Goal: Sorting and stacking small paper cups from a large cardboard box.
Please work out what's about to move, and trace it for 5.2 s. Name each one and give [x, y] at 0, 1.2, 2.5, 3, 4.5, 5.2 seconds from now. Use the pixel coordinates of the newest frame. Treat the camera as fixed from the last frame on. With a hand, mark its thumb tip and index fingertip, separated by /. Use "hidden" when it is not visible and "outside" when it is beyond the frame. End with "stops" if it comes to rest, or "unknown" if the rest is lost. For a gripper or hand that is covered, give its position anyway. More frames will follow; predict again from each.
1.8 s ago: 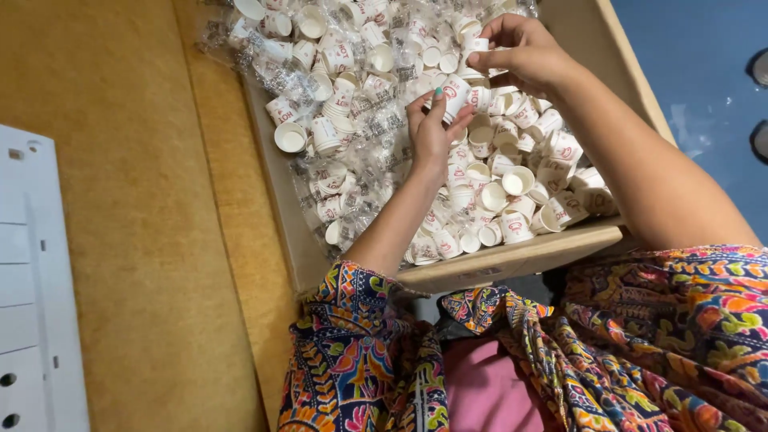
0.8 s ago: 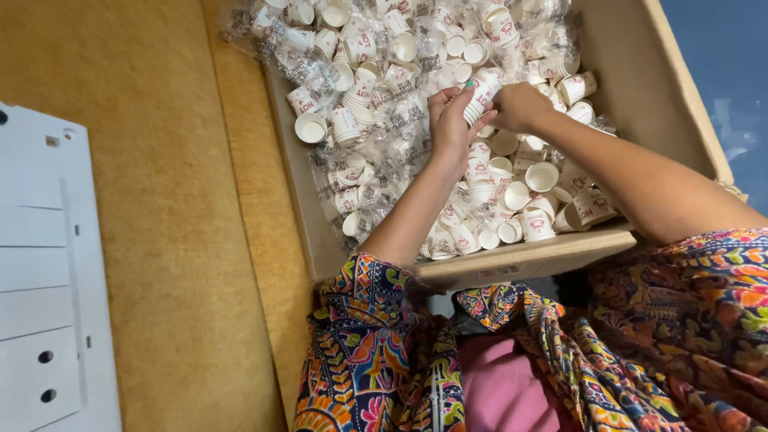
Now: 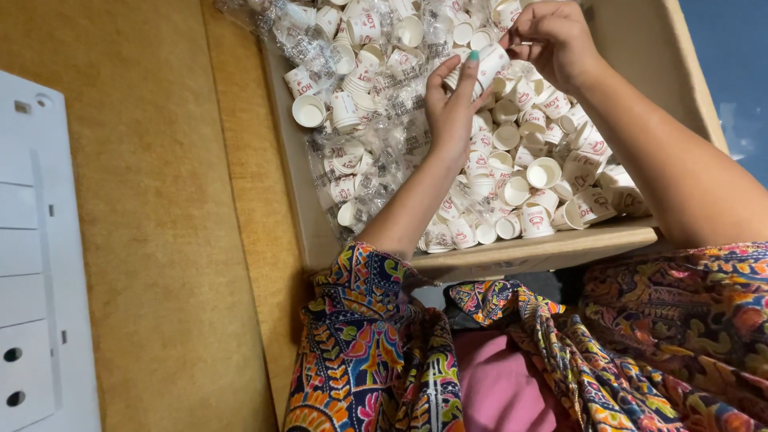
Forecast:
tall stack of white paper cups: [479, 68] [481, 67] [503, 71] [499, 67] [442, 43] [498, 66]
left hand: [469, 62]/[460, 61] [480, 63]/[470, 62] [504, 61]/[508, 72] [503, 57]/[494, 62] [433, 39]/[444, 38] [508, 50]/[507, 44]
right hand: [524, 31]/[521, 46] [513, 68]/[507, 15] [553, 6]/outside [553, 54]/[557, 31] [493, 97]/[486, 64] [530, 14]/outside

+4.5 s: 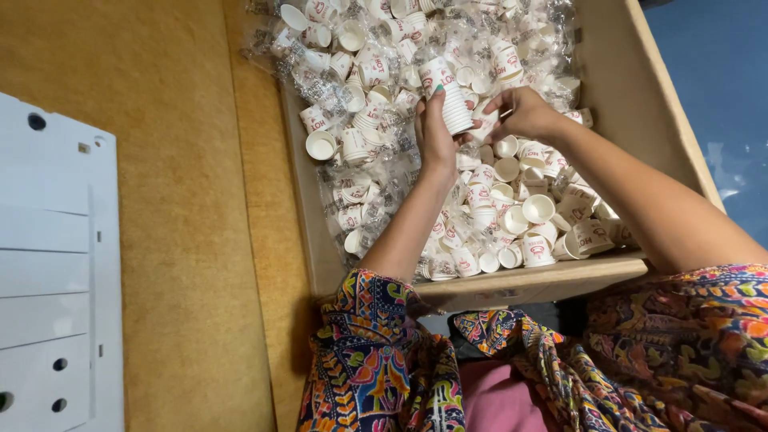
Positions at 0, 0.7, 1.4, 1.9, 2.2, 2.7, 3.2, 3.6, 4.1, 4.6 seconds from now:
tall stack of white paper cups: [446, 95] [495, 115] [464, 105] [473, 101] [479, 105] [485, 107] [504, 120] [492, 111] [492, 123] [502, 121]
left hand: [439, 91]/[448, 91] [503, 102]/[503, 96] [468, 91]/[469, 91] [474, 87]/[478, 89] [481, 92]/[484, 92] [487, 93]/[488, 94] [512, 104]/[512, 109] [496, 98]/[495, 97] [500, 108]/[493, 100] [513, 106]/[504, 102]
right hand: [493, 141]/[487, 113] [521, 73]/[517, 54] [500, 80]/[493, 106] [505, 144]/[522, 120] [500, 139]/[502, 120] [505, 134]/[500, 130] [525, 77]/[493, 71] [525, 164]/[521, 158] [541, 57]/[541, 51] [539, 51]/[534, 44]

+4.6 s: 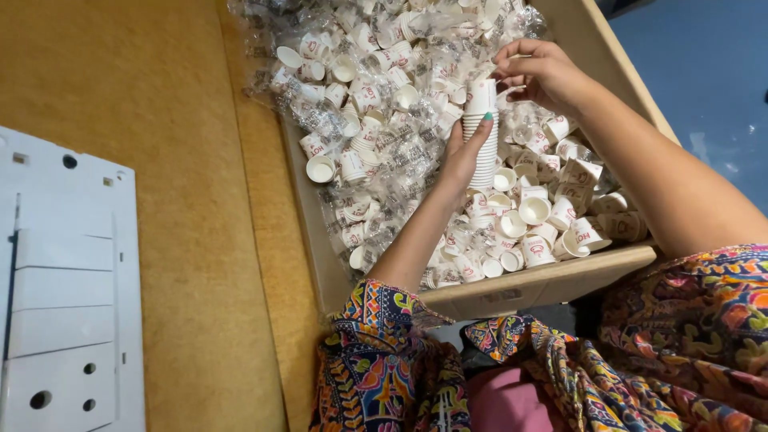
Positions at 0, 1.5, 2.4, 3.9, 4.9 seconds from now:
left hand: [488, 120]/[481, 116] [491, 126]/[487, 123] [474, 121]/[462, 104] [482, 133]/[465, 107] [492, 133]/[475, 106]
right hand: [505, 66]/[500, 60] [491, 77]/[489, 72] [517, 140]/[519, 133] [521, 76]/[512, 47] [501, 68]/[484, 57]

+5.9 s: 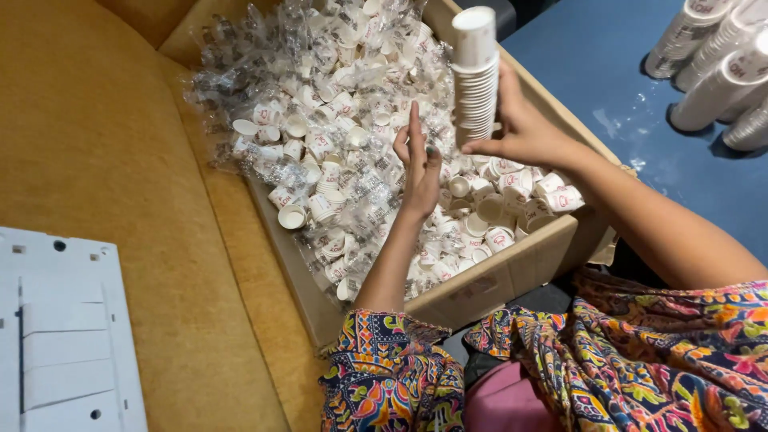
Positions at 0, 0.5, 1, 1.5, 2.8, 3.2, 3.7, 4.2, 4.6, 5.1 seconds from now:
tall stack of white paper cups: [475, 82] [713, 129] [731, 141] [731, 141] [731, 141] [731, 141] [731, 141] [731, 141] [731, 141] [682, 166]
clear plastic sleeve: hidden hidden hidden hidden [670, 226] outside outside outside [743, 136] [681, 161]
left hand: [434, 149]/[413, 106] [436, 145]/[415, 125] [428, 143]/[411, 137] [385, 141]/[392, 145] [579, 124]/[571, 113] [713, 135]/[699, 139] outside/[760, 107] [724, 108]/[717, 119] [688, 150]/[672, 158] [702, 173]/[689, 169]
right hand: [463, 154]/[484, 53] [658, 174]/[737, 112] [700, 177]/outside [438, 124]/[435, 107] [666, 103]/[604, 81] outside outside outside outside [767, 149]/[752, 157]

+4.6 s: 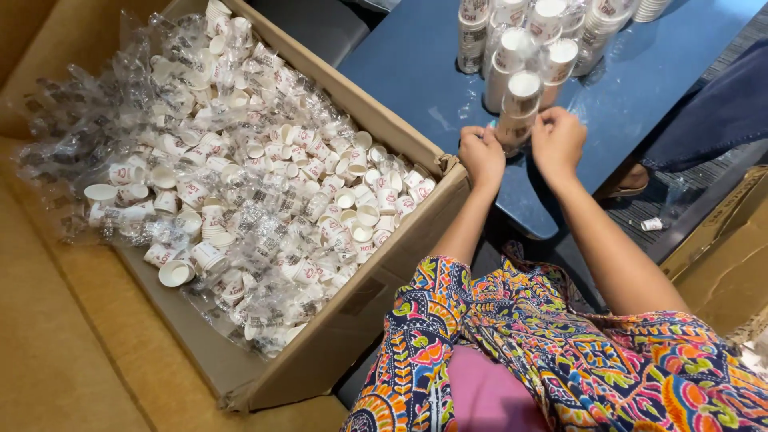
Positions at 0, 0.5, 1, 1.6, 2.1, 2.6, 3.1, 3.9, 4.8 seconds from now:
tall stack of white paper cups: [517, 114] [494, 136] [512, 196] [515, 107] [526, 108] [524, 111] [523, 116] [595, 92] [654, 41]
clear plastic sleeve: [520, 102] [490, 132] [513, 193] [515, 111] [526, 110] [524, 111] [523, 116] [600, 91] [659, 39]
plastic-wrapped stack of paper cups: [598, 34] [598, 34] [598, 34] [598, 34] [598, 34] [598, 34] [598, 34] [598, 34] [583, 54]
left hand: [489, 122]/[482, 131] [506, 138]/[498, 137] [515, 107]/[512, 101] [542, 112]/[500, 66] [525, 124]/[518, 91] [541, 130]/[525, 105] [535, 137]/[525, 103] [543, 129]/[475, 71] [520, 116]/[472, 71]
right hand: [541, 110]/[545, 116] [538, 108]/[532, 117] [552, 100]/[537, 117] [567, 88]/[575, 86] [525, 121]/[528, 114] [545, 86]/[548, 66] [530, 101]/[540, 89] [600, 77]/[582, 75] [568, 63]/[649, 18]

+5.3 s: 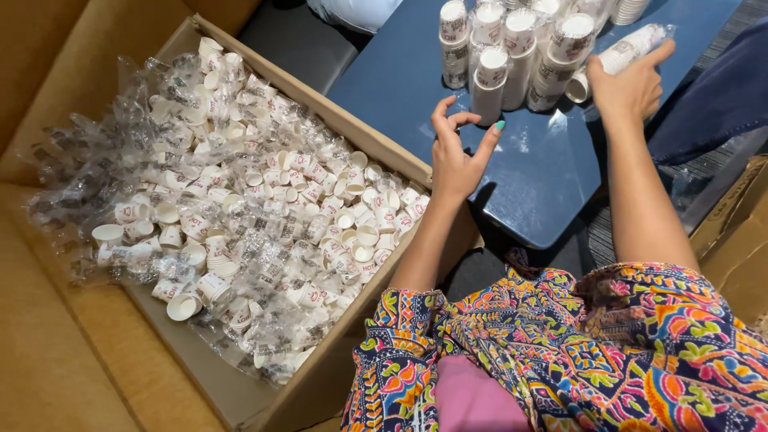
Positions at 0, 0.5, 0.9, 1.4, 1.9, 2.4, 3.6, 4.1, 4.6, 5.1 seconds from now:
tall stack of white paper cups: [617, 62] [612, 55] [582, 65] [582, 65] [582, 65] [582, 65] [582, 65] [582, 65] [582, 65] hidden
clear plastic sleeve: [620, 60] [615, 52] [582, 64] [582, 64] [582, 64] [582, 64] [582, 64] [582, 64] [582, 64] hidden
short stack of white paper cups: hidden hidden hidden hidden hidden [302, 225] [273, 215] [260, 224] [251, 219] [266, 225]
left hand: [499, 129]/[451, 98] [501, 129]/[456, 97] [474, 131]/[436, 103] [265, 222]/[242, 220] [320, 227]/[314, 226] [308, 220]/[301, 219] [278, 224]/[266, 206] [254, 227]/[259, 201] [231, 216]/[238, 212] [249, 222]/[252, 217]
right hand: [598, 65]/[677, 39] [590, 83]/[616, 63] [600, 92]/[643, 52] [356, 110]/[349, 92] [306, 191]/[273, 178] [328, 202]/[318, 198] [251, 208]/[258, 207] [249, 224]/[236, 212] [342, 293]/[326, 303] [321, 261]/[322, 260]

